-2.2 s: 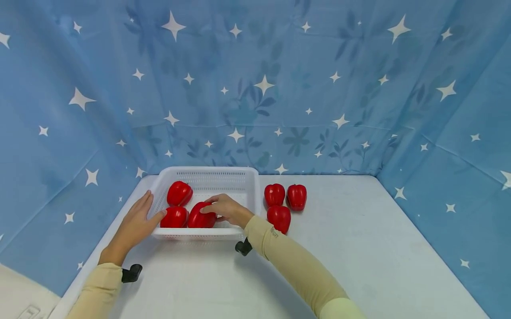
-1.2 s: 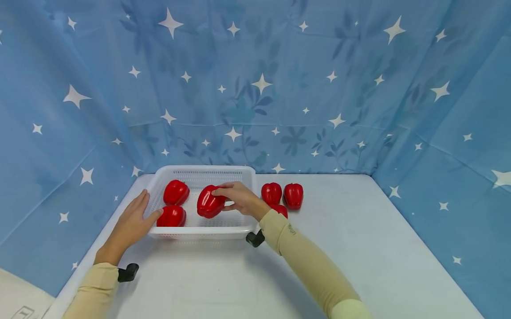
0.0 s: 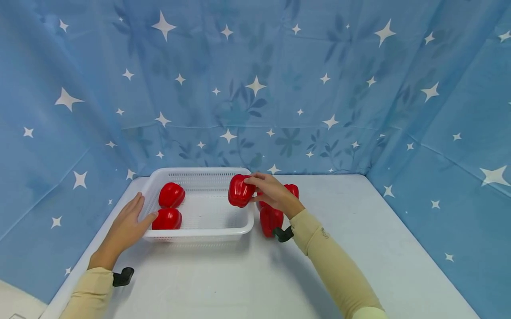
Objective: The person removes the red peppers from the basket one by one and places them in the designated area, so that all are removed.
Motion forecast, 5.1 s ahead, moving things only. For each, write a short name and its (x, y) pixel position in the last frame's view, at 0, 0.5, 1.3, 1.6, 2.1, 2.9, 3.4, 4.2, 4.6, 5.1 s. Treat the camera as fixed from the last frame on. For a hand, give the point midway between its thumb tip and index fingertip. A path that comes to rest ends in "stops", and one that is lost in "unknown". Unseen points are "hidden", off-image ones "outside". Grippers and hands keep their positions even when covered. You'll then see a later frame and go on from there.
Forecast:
red bell pepper: (241, 191) (260, 189) (289, 195) (296, 202) (296, 213) (294, 219) stops
right hand: (247, 182) (267, 180) (298, 185) (305, 192) (304, 201) (300, 208) (300, 209) (311, 183) (304, 173) (283, 166)

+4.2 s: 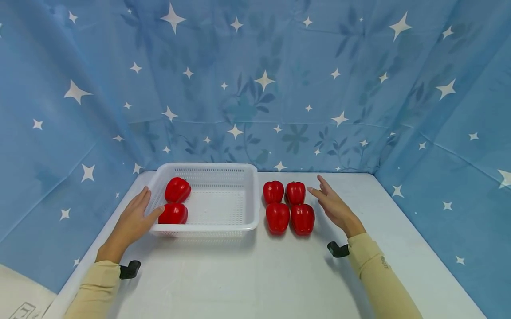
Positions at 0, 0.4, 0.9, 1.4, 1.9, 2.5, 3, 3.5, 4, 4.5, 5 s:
right hand: (318, 182) (311, 171) (290, 163) (264, 158) (236, 156) (212, 154) (197, 158) (187, 165) (183, 175) (179, 181) (181, 183)

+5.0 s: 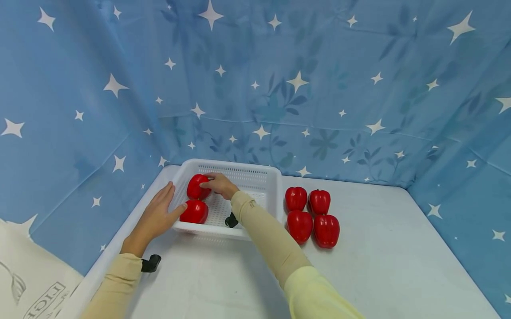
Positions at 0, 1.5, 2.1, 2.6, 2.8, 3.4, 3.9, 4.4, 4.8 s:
red bell pepper: (199, 187) (219, 173) (241, 172) (262, 172) (271, 172) (297, 176) (314, 180) (334, 186) (349, 194)
right hand: (204, 181) (227, 165) (249, 162) (271, 162) (280, 162) (304, 166) (323, 169) (345, 175) (359, 183)

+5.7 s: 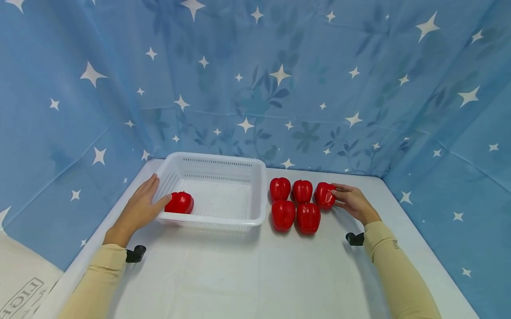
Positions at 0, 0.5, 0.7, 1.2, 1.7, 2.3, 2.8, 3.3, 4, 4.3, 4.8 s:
right hand: (337, 187) (338, 187) (340, 184) (341, 170) (328, 161) (304, 154) (274, 152) (248, 150) (202, 162) (193, 170) (181, 184)

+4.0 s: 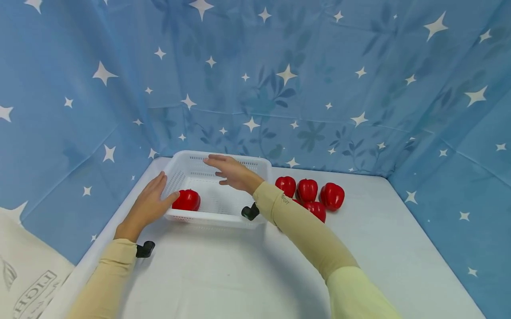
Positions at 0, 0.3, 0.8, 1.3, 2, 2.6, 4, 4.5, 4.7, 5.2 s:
red bell pepper: (187, 201) (187, 201) (187, 201) (187, 201) (188, 200) (199, 189) (251, 173) (268, 174) (275, 174) (298, 178)
right hand: (209, 160) (200, 169) (188, 182) (183, 193) (187, 197) (201, 181) (258, 164) (275, 166) (284, 166) (307, 170)

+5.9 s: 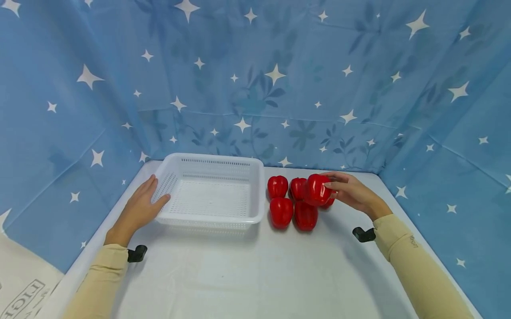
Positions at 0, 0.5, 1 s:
red bell pepper: (318, 190) (335, 201) hidden
right hand: (327, 181) (343, 192) unknown

